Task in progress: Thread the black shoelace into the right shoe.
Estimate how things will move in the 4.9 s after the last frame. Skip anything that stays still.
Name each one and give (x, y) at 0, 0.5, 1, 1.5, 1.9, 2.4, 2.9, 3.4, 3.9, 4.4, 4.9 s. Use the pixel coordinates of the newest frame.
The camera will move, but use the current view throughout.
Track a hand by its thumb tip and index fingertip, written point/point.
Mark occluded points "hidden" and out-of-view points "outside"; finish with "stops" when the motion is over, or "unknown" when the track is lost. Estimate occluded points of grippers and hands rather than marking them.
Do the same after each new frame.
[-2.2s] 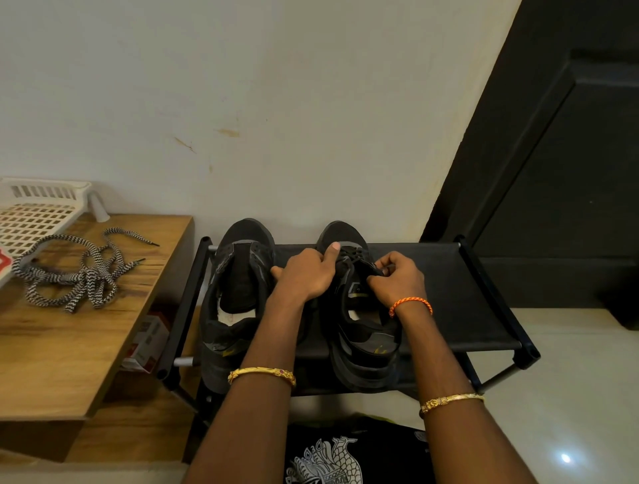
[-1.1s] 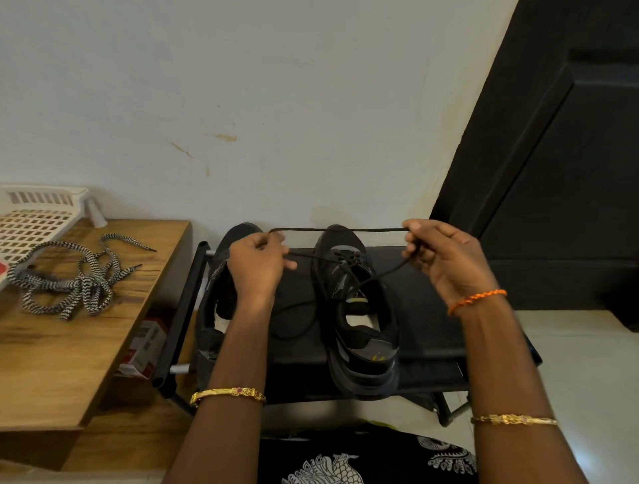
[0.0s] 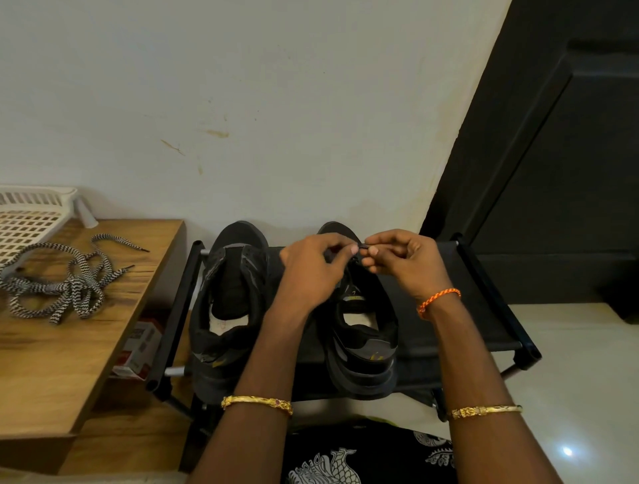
black shoelace: (362, 247) (358, 255) (362, 264) (366, 262) (367, 264) (367, 262) (384, 264) (353, 260) (364, 264) (354, 262) (363, 264)
left hand: (355, 244)/(360, 242) (353, 251)/(354, 261) (353, 264)/(356, 264) (359, 262)/(361, 265) (362, 265)/(364, 270) (363, 262)/(365, 262) (355, 280)/(329, 264) (320, 283)/(315, 271) (313, 290)/(309, 282) (314, 304)/(302, 279) (317, 294)/(320, 291)
right hand: (372, 250)/(367, 244) (360, 263)/(362, 258) (370, 262)/(369, 265) (373, 262)/(369, 264) (377, 257)/(371, 266) (372, 261)/(366, 263) (467, 273)/(463, 270) (381, 271)/(376, 270) (452, 289)/(452, 283) (396, 268)/(390, 269) (442, 288)/(441, 283)

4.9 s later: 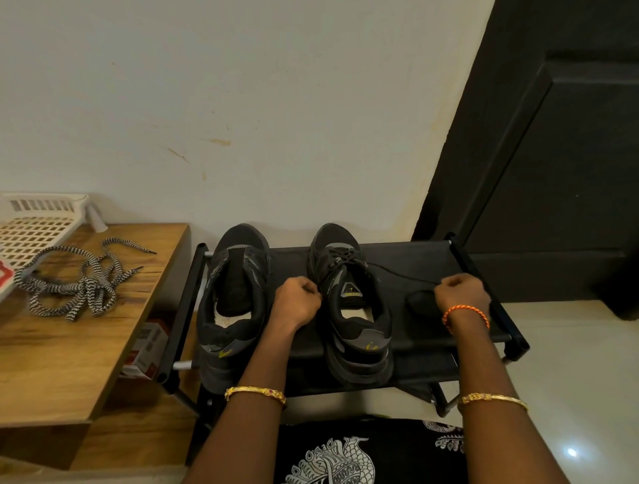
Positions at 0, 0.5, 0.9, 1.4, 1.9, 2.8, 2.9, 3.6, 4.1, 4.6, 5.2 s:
black shoelace: (359, 262) (356, 261) (352, 258) (351, 257) (372, 259) (354, 257) (352, 260) (351, 247) (346, 253) (346, 261) (342, 262)
left hand: (315, 291)/(318, 288) (296, 290)/(294, 290) (336, 260)/(333, 267) (323, 257)/(327, 265) (323, 248)/(319, 246) (299, 245)/(299, 253) (294, 242)/(300, 248) (330, 247)/(338, 244) (339, 251)/(348, 251) (343, 274)/(340, 260) (346, 274)/(339, 264)
right hand: (434, 284)/(433, 280) (399, 270)/(397, 271) (372, 265)/(366, 258) (376, 264)/(372, 266) (417, 252)/(408, 245) (434, 261)/(439, 252) (435, 268)/(438, 257) (375, 247)/(371, 239) (356, 254)/(348, 246) (358, 262)/(358, 264) (349, 267)/(347, 267)

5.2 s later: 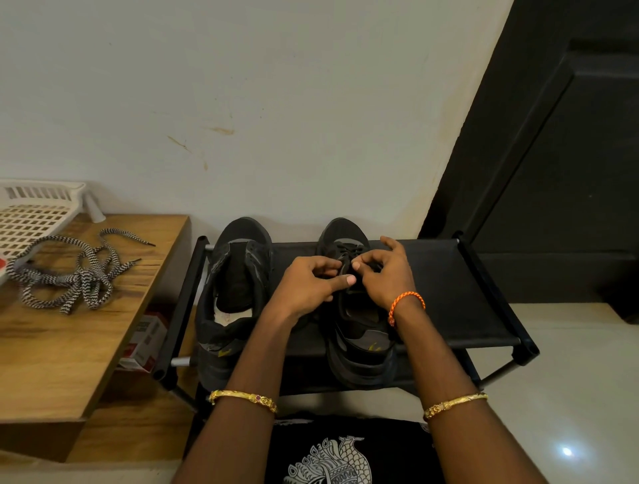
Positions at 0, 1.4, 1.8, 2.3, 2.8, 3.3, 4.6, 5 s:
black shoelace: (347, 259) (348, 255) (324, 251) (347, 255) (327, 264) (346, 256) (347, 233) (348, 249)
left hand: (352, 272)/(344, 262) (338, 261)/(342, 256) (271, 231)/(275, 227) (339, 258)/(342, 262) (293, 235)/(299, 241) (333, 261)/(336, 272) (272, 230)/(273, 227) (254, 239)/(254, 234)
right hand: (355, 265)/(353, 265) (373, 278)/(380, 271) (373, 278)/(382, 272) (372, 281)/(381, 274) (373, 280)/(382, 274) (374, 280)/(383, 276) (430, 237)/(426, 234) (454, 269)/(448, 262)

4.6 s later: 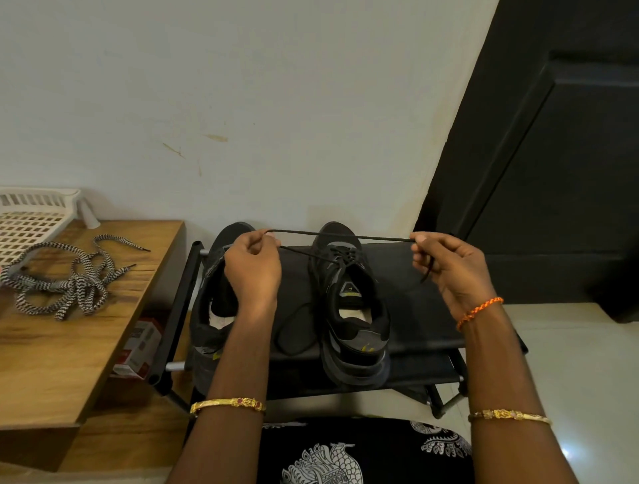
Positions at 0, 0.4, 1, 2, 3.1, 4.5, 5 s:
black shoelace: (339, 237) (341, 252) (370, 244) (364, 263) (369, 264) (373, 269) (352, 263)
left hand: (266, 234)/(267, 231) (248, 243)/(248, 238) (363, 239)/(370, 241) (357, 264)/(358, 266) (349, 273)/(352, 258) (350, 282)/(327, 271) (324, 269)/(327, 277)
right hand: (419, 239)/(416, 237) (444, 270)/(439, 263) (366, 242)/(383, 226) (368, 267)/(371, 266) (405, 264)/(402, 264) (453, 287)/(454, 274) (394, 273)/(388, 271)

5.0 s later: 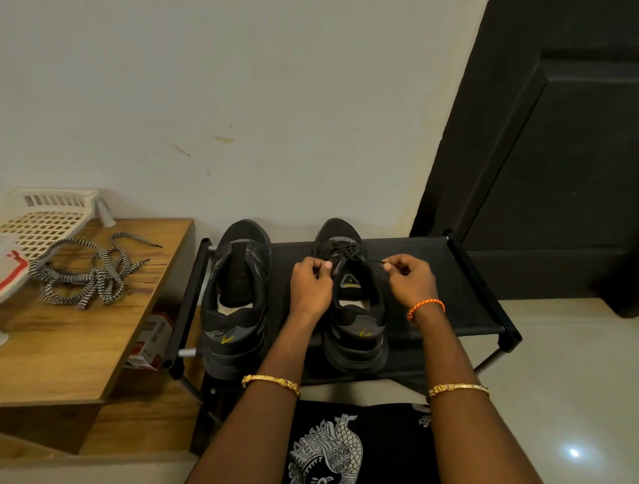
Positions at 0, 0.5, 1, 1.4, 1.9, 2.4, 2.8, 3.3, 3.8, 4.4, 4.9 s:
black shoelace: (351, 256) (362, 258) (350, 254) (380, 250) (368, 251) (348, 247) (356, 246) (352, 250) (345, 255) (339, 259) (335, 253)
left hand: (326, 262)/(328, 270) (323, 256)/(328, 268) (326, 253)/(329, 272) (354, 235)/(350, 235) (329, 245)/(341, 263) (334, 246)/(342, 245) (324, 248)/(331, 247) (349, 262)/(344, 251) (336, 263)/(337, 259) (333, 265)/(336, 262) (305, 247)/(311, 251)
right hand: (392, 266)/(386, 264) (426, 277)/(431, 266) (378, 267)/(374, 269) (387, 250)/(378, 232) (418, 249)/(421, 244) (374, 253)/(373, 236) (397, 246)/(396, 237) (369, 248)/(363, 242) (361, 257)/(356, 250) (344, 261)/(343, 262) (352, 274)/(355, 248)

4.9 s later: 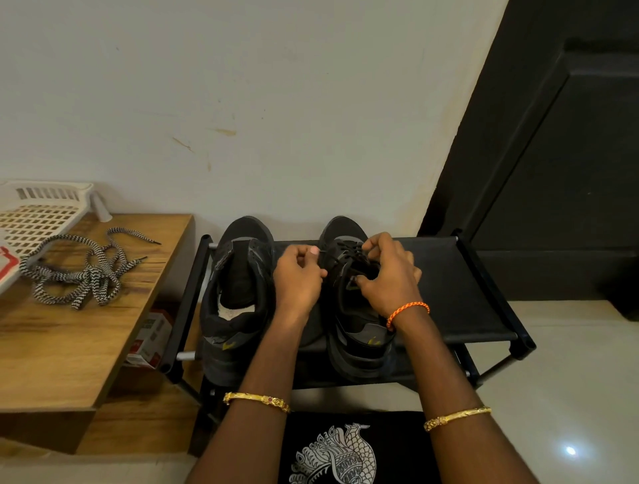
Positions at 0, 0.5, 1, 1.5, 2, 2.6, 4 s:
black shoelace: (341, 254) (339, 256) (340, 250) (351, 257) (343, 251) (350, 256) (360, 255)
left hand: (310, 247)/(316, 252) (300, 239)/(305, 244) (320, 233)/(330, 234) (337, 262)/(336, 268) (320, 236)/(330, 239) (337, 268)/(341, 270) (280, 242)/(268, 229)
right hand: (359, 277)/(363, 249) (374, 284)/(389, 268) (374, 285)/(393, 270) (370, 285)/(385, 271) (371, 287)/(390, 269) (375, 285)/(389, 262) (436, 256)/(435, 248)

